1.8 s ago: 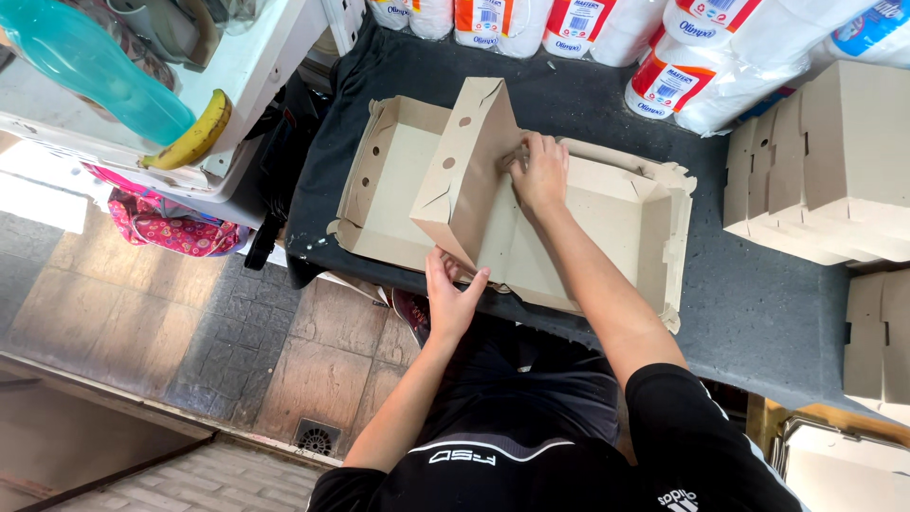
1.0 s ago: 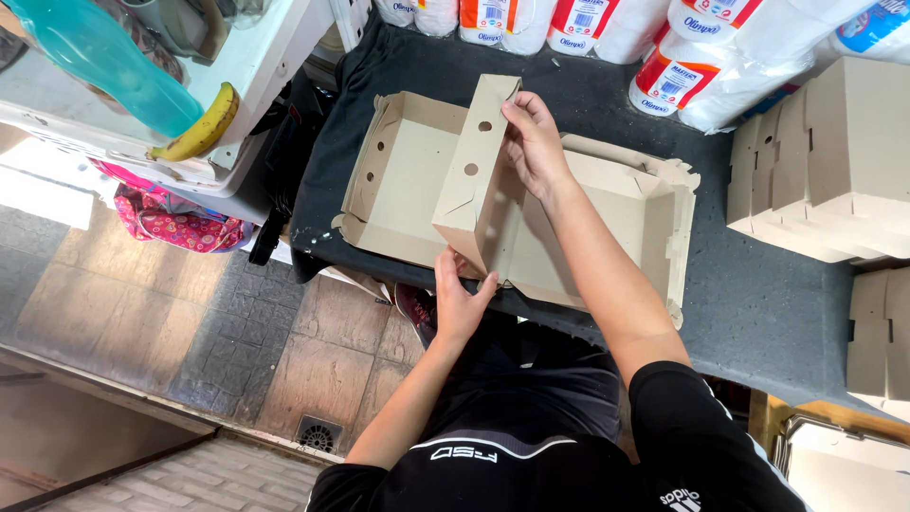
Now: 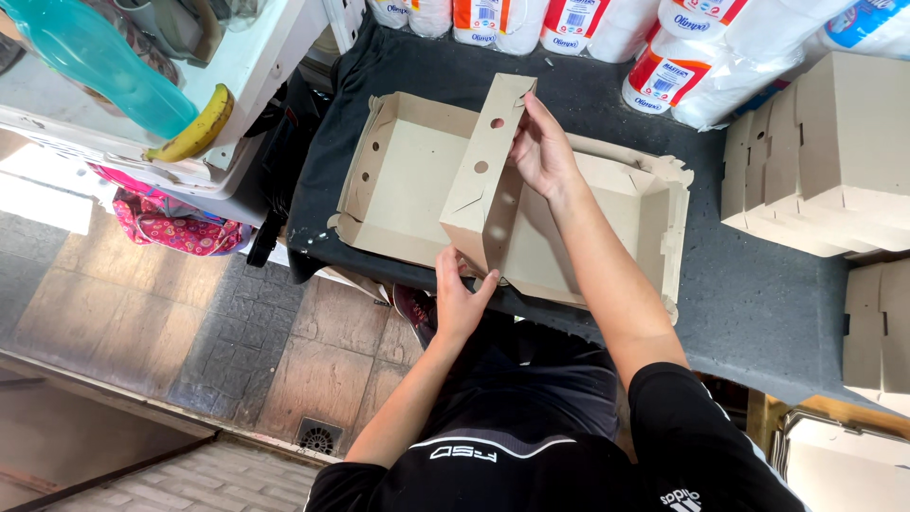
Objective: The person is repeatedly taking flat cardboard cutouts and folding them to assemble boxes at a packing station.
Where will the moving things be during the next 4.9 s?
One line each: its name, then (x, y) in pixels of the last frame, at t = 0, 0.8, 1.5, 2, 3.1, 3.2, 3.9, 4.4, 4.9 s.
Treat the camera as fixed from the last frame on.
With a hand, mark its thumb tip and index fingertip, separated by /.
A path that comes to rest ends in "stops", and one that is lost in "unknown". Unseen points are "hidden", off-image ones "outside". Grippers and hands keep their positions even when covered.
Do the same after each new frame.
brown cardboard clamshell box: (516, 216) (516, 196) (516, 200) (515, 202) (510, 205) (510, 205) (507, 209) (515, 202) (518, 201)
left hand: (496, 275)/(458, 243) (493, 272)/(454, 240) (492, 272)/(453, 240) (491, 272)/(452, 240) (467, 274)/(459, 253) (468, 274)/(460, 250) (434, 263)/(422, 252) (426, 258)/(427, 263) (410, 202)/(402, 182)
right hand: (524, 95)/(517, 100) (476, 193)/(472, 170) (473, 197)/(475, 181) (469, 201)/(473, 173) (517, 82)/(513, 62) (524, 72)/(523, 47) (486, 168)/(484, 146) (486, 251)/(479, 238) (475, 286)/(467, 257)

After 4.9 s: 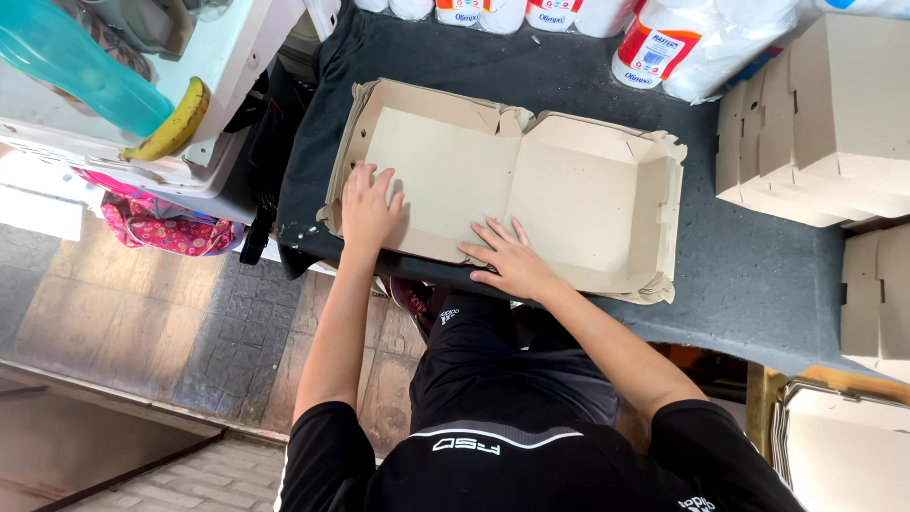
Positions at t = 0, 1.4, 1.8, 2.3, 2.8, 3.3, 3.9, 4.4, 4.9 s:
brown cardboard clamshell box: (856, 97) (856, 97) (856, 97) (856, 97) (856, 97) (856, 97) outside outside (841, 115)
left hand: (399, 194)/(390, 174) (444, 200)/(447, 186) (583, 282)/(589, 250) (584, 287)/(586, 252) (586, 287)/(588, 252) (586, 286)/(588, 252) (585, 287)/(588, 254) (583, 287)/(586, 254) (575, 276)/(582, 257)
right hand: (469, 277)/(460, 248) (561, 265)/(565, 242) (610, 263)/(623, 240) (608, 267)/(619, 239) (634, 257)/(645, 235) (806, 179)/(804, 145) (822, 169)/(832, 147) (868, 140)/(893, 131) (811, 185)/(851, 150)

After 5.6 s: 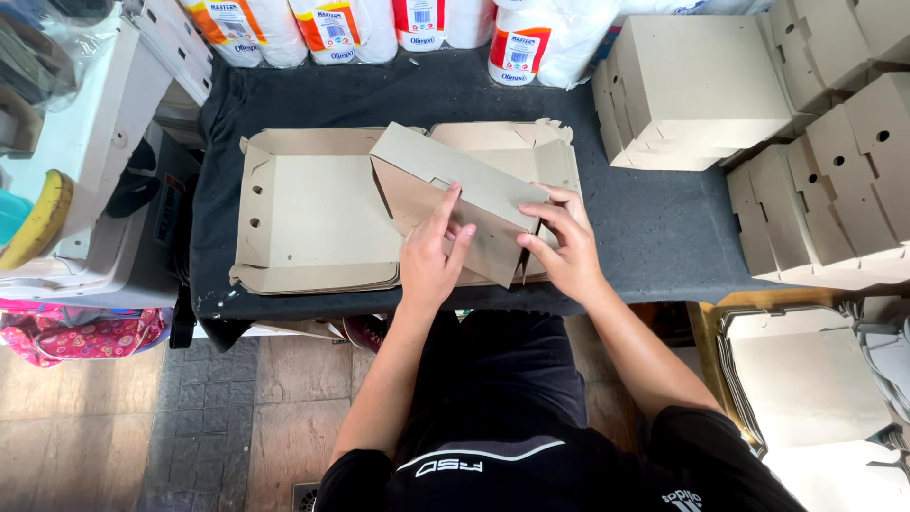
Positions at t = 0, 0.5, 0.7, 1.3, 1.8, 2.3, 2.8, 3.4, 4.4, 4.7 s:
brown cardboard clamshell box: (462, 199) (473, 196) (481, 193) (469, 196) (451, 211) (445, 213) (424, 211) (407, 213) (403, 223) (408, 223)
left hand: (471, 226)/(454, 185) (483, 255)/(467, 217) (460, 271)/(443, 230) (336, 261)/(343, 235) (434, 290)/(438, 283) (428, 277)/(426, 282) (436, 265)/(433, 262) (516, 283)/(515, 283) (523, 298)/(515, 293) (504, 305)/(502, 298)
right hand: (520, 233)/(522, 205) (557, 221)/(557, 194) (578, 198)/(585, 172) (641, 200)/(643, 187) (605, 222)/(610, 211) (595, 233)/(600, 221) (572, 250)/(578, 239) (542, 269)/(556, 257) (559, 258)/(564, 247) (551, 212)/(561, 197)

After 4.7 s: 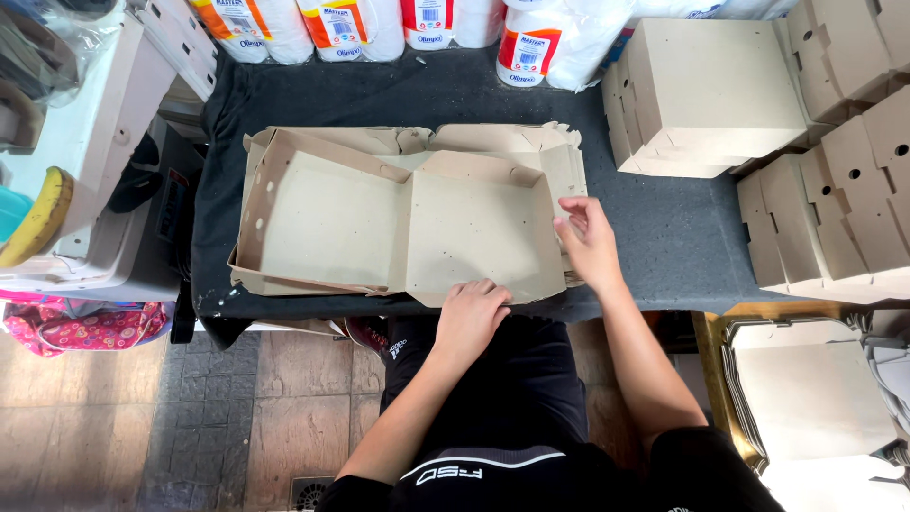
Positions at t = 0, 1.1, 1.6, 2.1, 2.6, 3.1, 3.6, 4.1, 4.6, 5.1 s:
left hand: (505, 312)/(504, 305) (498, 313)/(496, 307) (466, 311)/(463, 302) (402, 305)/(390, 291) (325, 295)/(292, 288) (323, 276)/(305, 278) (375, 292)/(333, 283) (384, 292)/(339, 281) (401, 302)/(353, 279) (409, 304)/(365, 280)
right hand: (555, 221)/(566, 205) (513, 171)/(512, 161) (450, 158)/(441, 141) (389, 170)/(388, 163) (392, 175)/(388, 165) (394, 175)/(384, 167) (386, 172)/(391, 168) (383, 168)/(394, 173) (357, 123)/(346, 124) (363, 132)/(362, 127)

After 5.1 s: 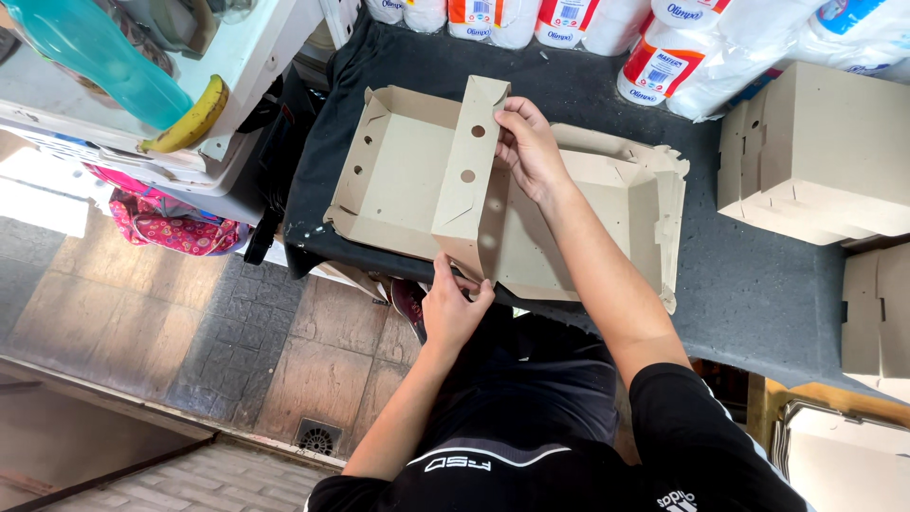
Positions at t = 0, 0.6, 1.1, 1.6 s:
right hand: (495, 113)/(495, 108) (488, 140)/(482, 134) (487, 201)/(472, 186) (485, 204)/(486, 178)

